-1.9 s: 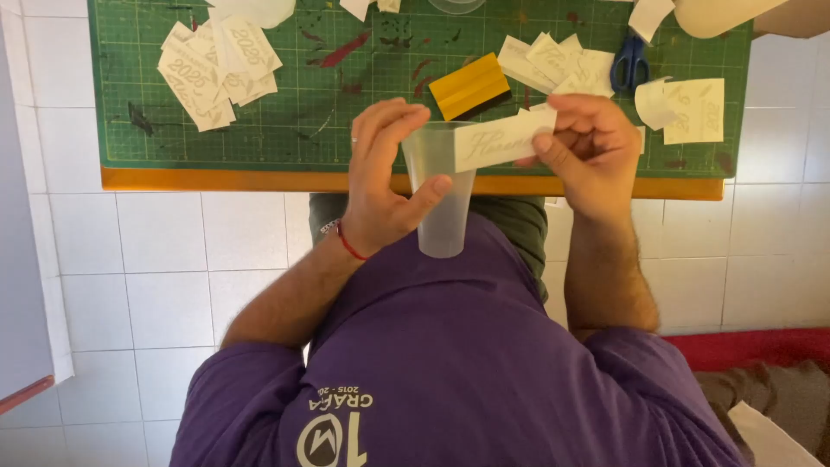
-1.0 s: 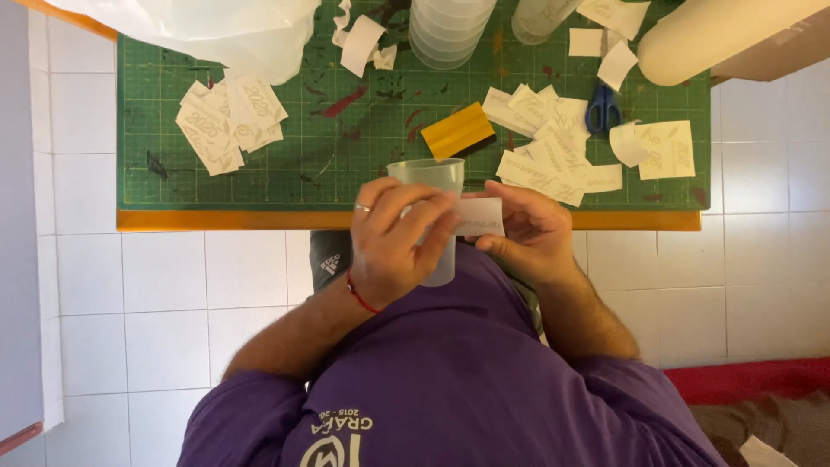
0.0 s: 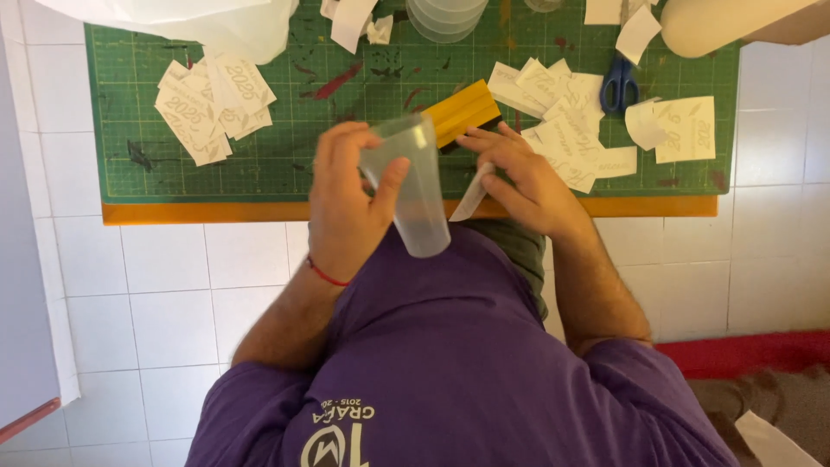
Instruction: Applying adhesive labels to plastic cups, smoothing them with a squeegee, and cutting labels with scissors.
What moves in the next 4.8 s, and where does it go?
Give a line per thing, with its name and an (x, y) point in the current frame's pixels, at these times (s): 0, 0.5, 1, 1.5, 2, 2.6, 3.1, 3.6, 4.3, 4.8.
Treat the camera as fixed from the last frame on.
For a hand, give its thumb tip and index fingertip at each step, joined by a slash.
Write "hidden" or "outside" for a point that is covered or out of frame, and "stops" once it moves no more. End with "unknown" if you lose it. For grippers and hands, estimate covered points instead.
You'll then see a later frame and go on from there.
translucent plastic cup: (412, 185) (444, 102) (438, 107) stops
name label on transfer tape: (472, 193) (521, 136) (483, 204) (458, 215) (466, 245) (462, 219) (464, 198) (459, 195) (450, 205) (477, 237)
white label backing strip: hidden hidden hidden hidden hidden (465, 244) (465, 231) (465, 240) (539, 189) (556, 118)
left hand: (407, 162)/(377, 144) (452, 165)/(431, 146) (453, 231)/(466, 218) (472, 228)/(485, 212) (469, 232)/(470, 230) (455, 234)/(426, 193) (460, 223)/(456, 203) (460, 226)/(450, 187) (465, 264)/(431, 205) (468, 288)/(465, 215)
right hand: (483, 176)/(477, 175) (538, 132)/(536, 119) (508, 209)/(495, 195) (491, 227)/(464, 211) (469, 245)/(478, 237) (474, 244)/(493, 212) (469, 228)/(502, 211) (466, 229)/(494, 200) (535, 204)/(544, 172) (496, 224)/(511, 157)

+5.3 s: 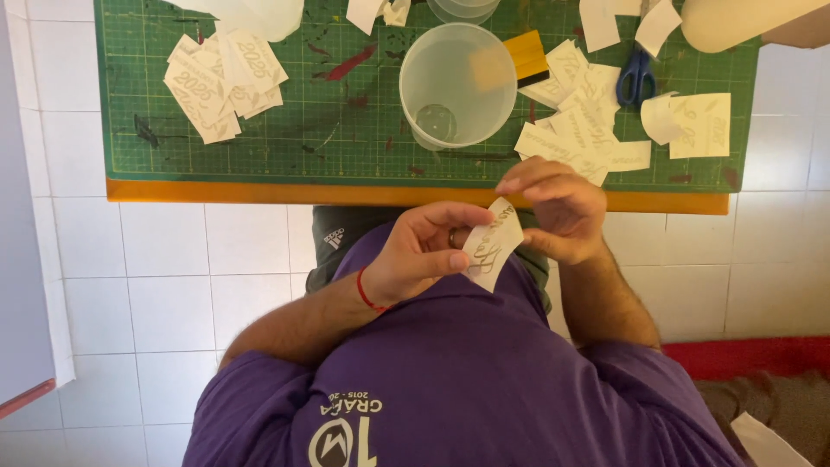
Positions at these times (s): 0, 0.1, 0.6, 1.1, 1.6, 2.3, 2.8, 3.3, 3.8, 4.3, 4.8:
translucent plastic cup: (456, 87) (456, 87) (456, 87) (469, 119) (460, 124) stops
name label on transfer tape: (492, 244) (490, 243) (518, 232) (512, 204) (467, 144) (461, 140) (462, 137) stops
left hand: (472, 263)/(488, 217) (467, 256)/(486, 215) (454, 204)/(411, 149) (420, 149)/(451, 85) (440, 154)/(426, 99) (439, 164)/(418, 97) (432, 147)/(419, 96) (417, 149)/(417, 96) (433, 132)/(418, 93) stops
right hand: (515, 245)/(529, 196) (509, 242)/(526, 203) (546, 219)/(553, 208) (547, 191)/(557, 183) (498, 133)/(504, 127) (496, 128)/(498, 124) (497, 124)/(499, 121) (495, 125)/(495, 123) (491, 127)/(497, 115) (496, 123)/(514, 96) (496, 123)/(515, 100)

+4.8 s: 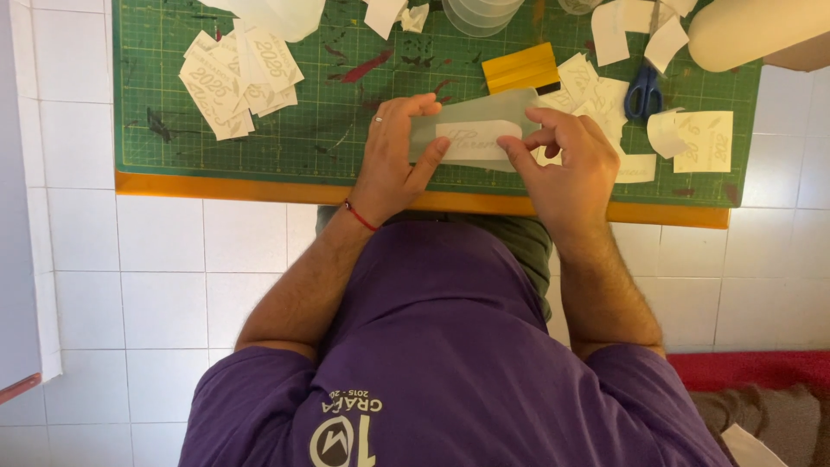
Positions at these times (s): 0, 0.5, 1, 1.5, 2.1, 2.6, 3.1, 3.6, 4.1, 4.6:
translucent plastic cup: (476, 130) (477, 130) (477, 131) (474, 146) (478, 129) (460, 120) (442, 114) stops
name label on transfer tape: (477, 140) (479, 139) (479, 141) (487, 158) (480, 150) (459, 123) (447, 116) (454, 117) (452, 118) (460, 120)
yellow squeegee: (521, 69) (521, 69) (521, 69) (521, 69) (521, 69) (531, 70) (558, 99) (477, 137) (473, 165) (466, 171)
left hand: (446, 139)/(433, 98) (446, 137)/(433, 97) (448, 140)/(433, 100) (476, 164)/(463, 109) (490, 193)/(440, 109) (474, 175)/(432, 98) (462, 171)/(431, 93) (417, 152)/(425, 87) (402, 132)/(415, 86) (409, 134)/(407, 84)
right hand: (509, 132)/(529, 110) (534, 130)/(570, 99) (487, 138)/(502, 138) (503, 127)/(495, 133) (475, 146)/(500, 115) (527, 57)/(514, 31) (608, 54)/(585, 61) (505, 134)/(478, 133) (497, 160)/(475, 156) (491, 180)/(462, 164)

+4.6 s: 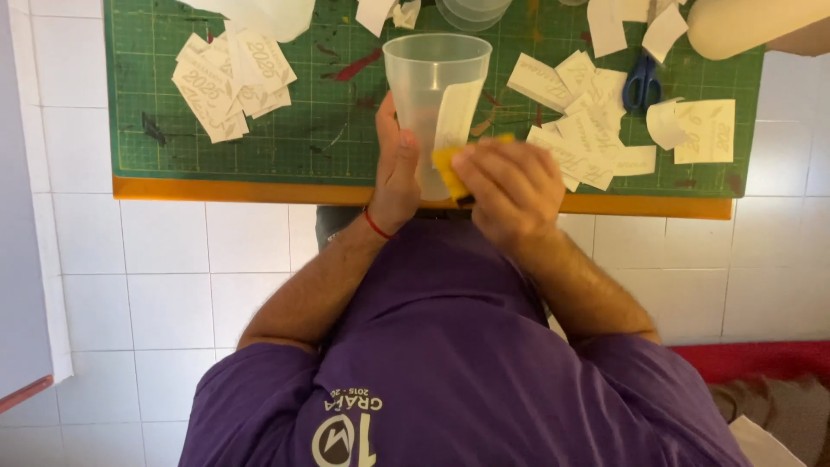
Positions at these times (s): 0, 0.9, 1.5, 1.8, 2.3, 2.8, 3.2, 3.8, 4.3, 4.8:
translucent plastic cup: (436, 112) (439, 117) (436, 114) (431, 114) (427, 121) (428, 112) (433, 117) (440, 114) (432, 117) (451, 122)
name label on transfer tape: (455, 117) (449, 115) (444, 110) (444, 96) (437, 117) (433, 105) (447, 113) (458, 116) (445, 117) (460, 133)
yellow squeegee: (462, 169) (492, 82) (465, 73) (435, 115) (442, 113) (457, 178) (470, 63) (436, 189) (505, 41) (510, 98)
left hand: (404, 132)/(401, 82) (407, 127)/(416, 87) (406, 119)/(418, 86) (404, 116)/(409, 79) (400, 123)/(416, 78) (395, 119)/(413, 82) (401, 118)/(412, 80) (405, 123)/(402, 80) (401, 122)/(401, 79) (409, 132)/(429, 85)
right hand: (487, 177)/(457, 162) (491, 72)/(500, 78) (466, 77)/(475, 70) (441, 115)/(448, 104) (466, 98)/(447, 92) (459, 158)/(455, 159) (476, 52)/(477, 47) (468, 172)/(449, 171) (517, 30)/(498, 19) (505, 99)/(508, 40)

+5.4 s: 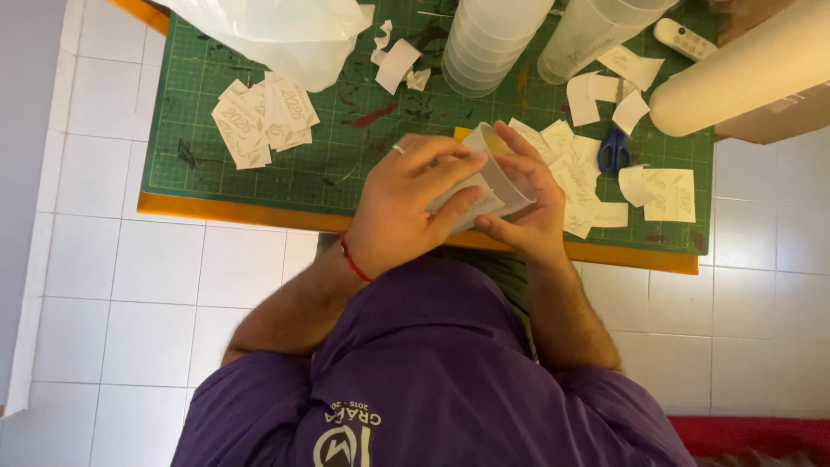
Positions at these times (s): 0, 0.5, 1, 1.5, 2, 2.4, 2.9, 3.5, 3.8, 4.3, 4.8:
translucent plastic cup: (482, 182) (496, 191) (498, 204) (496, 207) (495, 207) (497, 201) (504, 179) (513, 181) (517, 183) (524, 178) (536, 179)
name label on transfer tape: (477, 198) (493, 211) (496, 224) (490, 233) (484, 239) (485, 225) (471, 190) (481, 188) (479, 189) (474, 189) (473, 194)
left hand: (482, 185)/(485, 163) (487, 189)/(496, 190) (495, 208)/(493, 215) (482, 212)/(490, 228) (486, 226)/(484, 233) (471, 246)/(458, 236) (479, 208)/(437, 167) (488, 192)/(452, 200) (481, 189)/(447, 195) (465, 184)/(436, 194) (450, 193)/(426, 205)
right hand: (470, 218)/(495, 159) (479, 226)/(505, 168) (492, 233)/(515, 192) (499, 238)/(518, 221) (512, 237)/(527, 227) (514, 224)/(538, 224) (506, 227)/(532, 234) (506, 232)/(530, 240) (513, 233)/(536, 233) (535, 228)/(555, 203) (560, 226)/(596, 178)

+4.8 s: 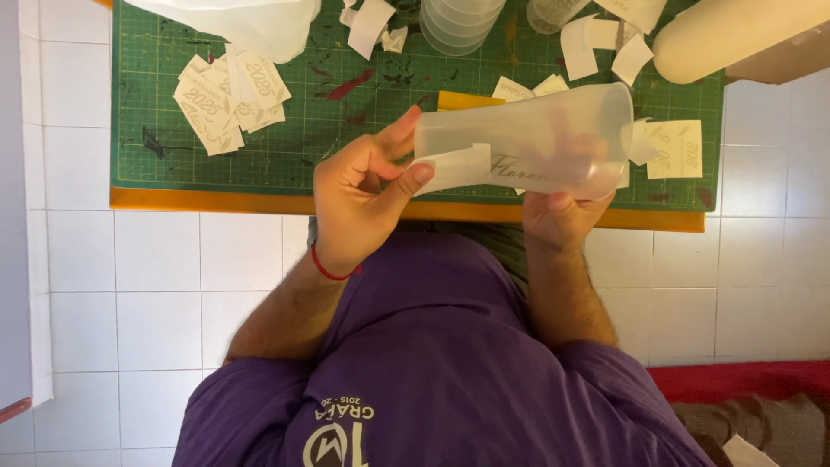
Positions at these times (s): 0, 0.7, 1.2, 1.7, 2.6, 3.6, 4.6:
translucent plastic cup: (525, 145) (569, 136) (553, 135) (503, 130) (455, 119) (448, 129) (448, 129)
name label on transfer tape: (454, 169) (425, 172) (381, 5) (375, 12) (368, 59) (368, 59) hidden
large white label sheet: (674, 149) (674, 149) (674, 149) (674, 149) (674, 149) (674, 149) (614, 182)
left hand: (431, 168)/(406, 182) (395, 174)/(371, 182) (376, 27)/(377, 17) (412, 64)/(378, 14) (364, 84)/(334, 32) (330, 122)/(320, 110) (466, 244)/(440, 189)
right hand: (554, 194)/(593, 138) (609, 181)/(627, 133) (589, 172)/(613, 141) (504, 179)/(568, 84) (450, 190)/(535, 63) (574, 143)/(592, 123) (629, 189)/(665, 180)

